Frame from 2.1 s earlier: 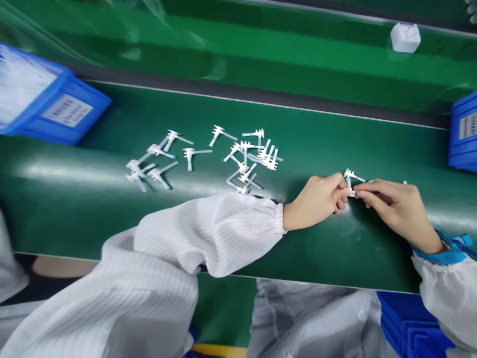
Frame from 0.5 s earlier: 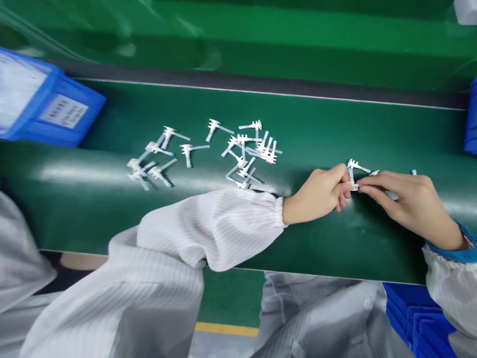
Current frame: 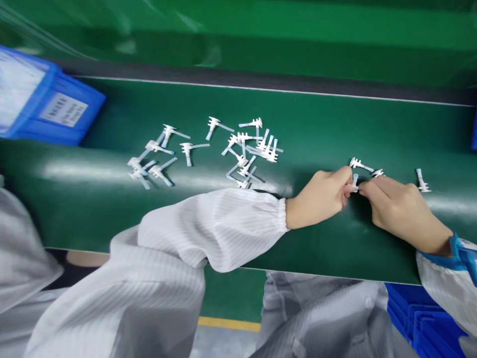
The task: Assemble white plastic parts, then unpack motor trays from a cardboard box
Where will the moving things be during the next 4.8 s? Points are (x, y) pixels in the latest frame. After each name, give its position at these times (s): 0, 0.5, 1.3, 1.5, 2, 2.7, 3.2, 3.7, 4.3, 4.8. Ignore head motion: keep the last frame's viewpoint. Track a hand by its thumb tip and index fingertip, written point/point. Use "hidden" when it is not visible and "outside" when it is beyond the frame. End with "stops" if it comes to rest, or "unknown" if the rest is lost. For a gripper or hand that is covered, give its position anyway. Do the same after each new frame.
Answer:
left hand: (346, 187)/(345, 192) (344, 187)/(345, 194) (352, 187)/(348, 192) (356, 184)/(354, 189) (363, 183)/(358, 187) (373, 189)/(352, 195) (363, 185)/(353, 193) (349, 187)/(352, 193) (348, 184)/(353, 186) (356, 187)/(351, 198)
right hand: (375, 192)/(367, 202) (374, 191)/(362, 202) (368, 192)/(364, 201) (372, 189)/(365, 195) (372, 184)/(369, 188) (365, 188)/(360, 191) (363, 188)/(359, 190) (360, 188)/(355, 190) (358, 183)/(354, 188) (366, 185)/(364, 187)

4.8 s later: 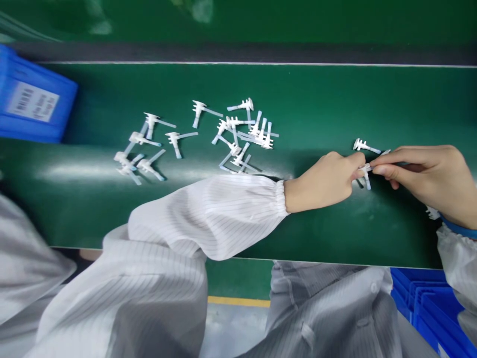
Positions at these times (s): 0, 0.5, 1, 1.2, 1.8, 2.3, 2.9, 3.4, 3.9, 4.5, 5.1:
white plastic connector with tube: (366, 172) (377, 161) (371, 167) (368, 169) (357, 166) (357, 162) (390, 135) (261, 132) stops
white plastic connector with tube: (432, 212) (432, 212) (432, 212) (432, 212) (432, 212) (432, 212) (432, 212) (432, 212) (425, 198) (416, 181) (405, 193)
left hand: (360, 171)/(355, 182) (368, 167)/(371, 164) (372, 167)/(361, 178) (362, 168)/(357, 181) (345, 165)/(349, 176) (350, 164)/(352, 173) (390, 179)/(372, 181) (351, 196)/(372, 198) (354, 196)/(362, 199) (423, 198)/(408, 176) (411, 185)/(409, 181)
right hand: (372, 167)/(369, 171) (385, 165)/(386, 166) (379, 172)/(378, 169) (377, 176)/(370, 176) (358, 174)/(352, 180) (363, 168)/(353, 174) (394, 144)/(390, 145) (295, 144)/(260, 115) unknown

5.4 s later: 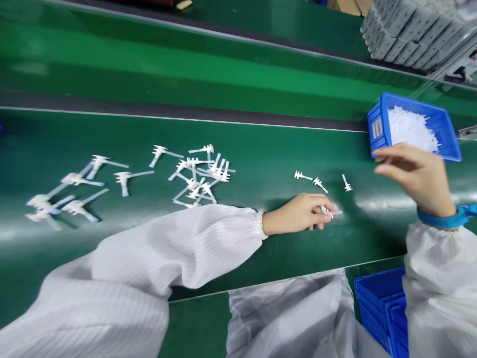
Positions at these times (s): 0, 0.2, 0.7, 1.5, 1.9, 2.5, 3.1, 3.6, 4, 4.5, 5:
white plastic connector with tube: (328, 212) (328, 211) (327, 215) (325, 198) (320, 189) (324, 199) (322, 219) (319, 192) (316, 190) stops
left hand: (331, 220)/(333, 217) (332, 218)/(331, 217) (335, 225)/(327, 219) (331, 201)/(329, 207) (322, 196)/(310, 198) (323, 203)/(317, 217) (322, 224)/(311, 229) (317, 198)/(310, 202) (322, 195)/(315, 200) (320, 191)/(319, 194) (316, 191)/(313, 194)
right hand: (370, 171)/(367, 159) (410, 126)/(408, 118) (395, 133)/(398, 128) (358, 172)/(359, 170) (314, 198)/(313, 193) (313, 198)/(312, 196) (317, 211)/(311, 209) (323, 198)/(317, 199) (322, 196)/(319, 198) (322, 194)/(322, 195) (321, 192)/(320, 191)

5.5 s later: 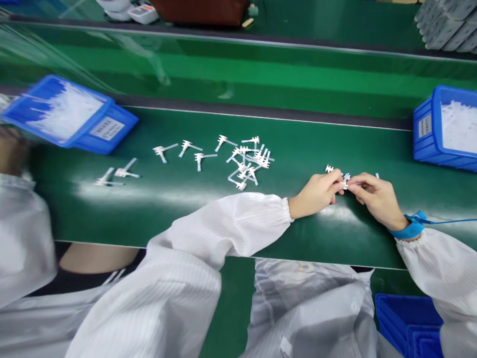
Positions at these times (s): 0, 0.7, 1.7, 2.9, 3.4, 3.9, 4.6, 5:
white plastic connector with tube: (346, 183) (342, 185) (338, 175) (333, 171) (338, 173) (335, 173) stops
left hand: (343, 184)/(339, 189) (333, 190)/(336, 191) (334, 178)/(334, 180) (330, 177)/(329, 179) (337, 177)/(333, 179) (335, 177)/(331, 180) (331, 177)/(329, 180) (331, 177)/(328, 180)
right hand: (346, 186)/(345, 186) (344, 185)/(342, 189) (345, 179)/(341, 177) (338, 174)/(334, 182) (342, 176)/(339, 180) (340, 173)/(340, 178) (336, 175)/(336, 179) (337, 175)/(335, 181)

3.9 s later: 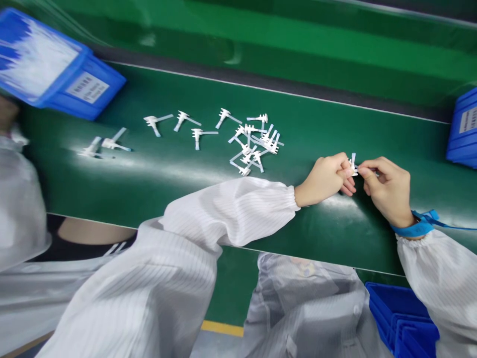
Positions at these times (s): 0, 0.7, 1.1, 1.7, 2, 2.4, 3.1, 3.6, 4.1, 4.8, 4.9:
white plastic connector with tube: (353, 167) (350, 167) (349, 168) (352, 168) (357, 169) (356, 168) (360, 177) (362, 175) (357, 179) (358, 174) (357, 171)
thin translucent tube: hidden hidden hidden hidden hidden hidden hidden hidden (372, 176) (370, 171) (365, 167)
left hand: (352, 172)/(348, 175) (347, 172)/(345, 175) (347, 171)/(344, 175) (350, 169)/(348, 173) (353, 172)/(349, 175) (354, 171)/(350, 175) (353, 170)/(361, 173) (358, 166)/(363, 168) (357, 170)/(359, 173) (355, 167)/(354, 168) (353, 165)/(352, 165)
right hand: (359, 168)/(357, 174) (354, 170)/(352, 174) (355, 170)/(351, 177) (355, 169)/(354, 174) (360, 174)/(356, 175) (363, 173)/(358, 175) (366, 174)/(362, 175) (367, 171)/(362, 173) (359, 174)/(358, 177) (364, 173)/(360, 169) (372, 172)/(367, 162)

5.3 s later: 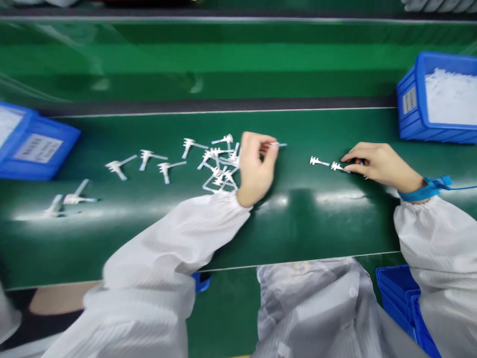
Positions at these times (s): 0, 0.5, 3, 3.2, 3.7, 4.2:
white plastic connector with tube: (268, 146) (223, 134) (199, 137) stops
thin translucent tube: (279, 145) (236, 140) hidden hidden (188, 139) (188, 139)
left hand: (275, 142)/(273, 143) (225, 141)/(236, 138) (342, 169)/(345, 170) (343, 169)/(341, 170) (342, 168)/(338, 167) (336, 165)/(331, 166)
right hand: (343, 167)/(341, 163) (397, 127)/(393, 127) (345, 177)/(347, 177) (346, 174)/(346, 172) (342, 166)/(345, 169) (338, 169)/(337, 166)

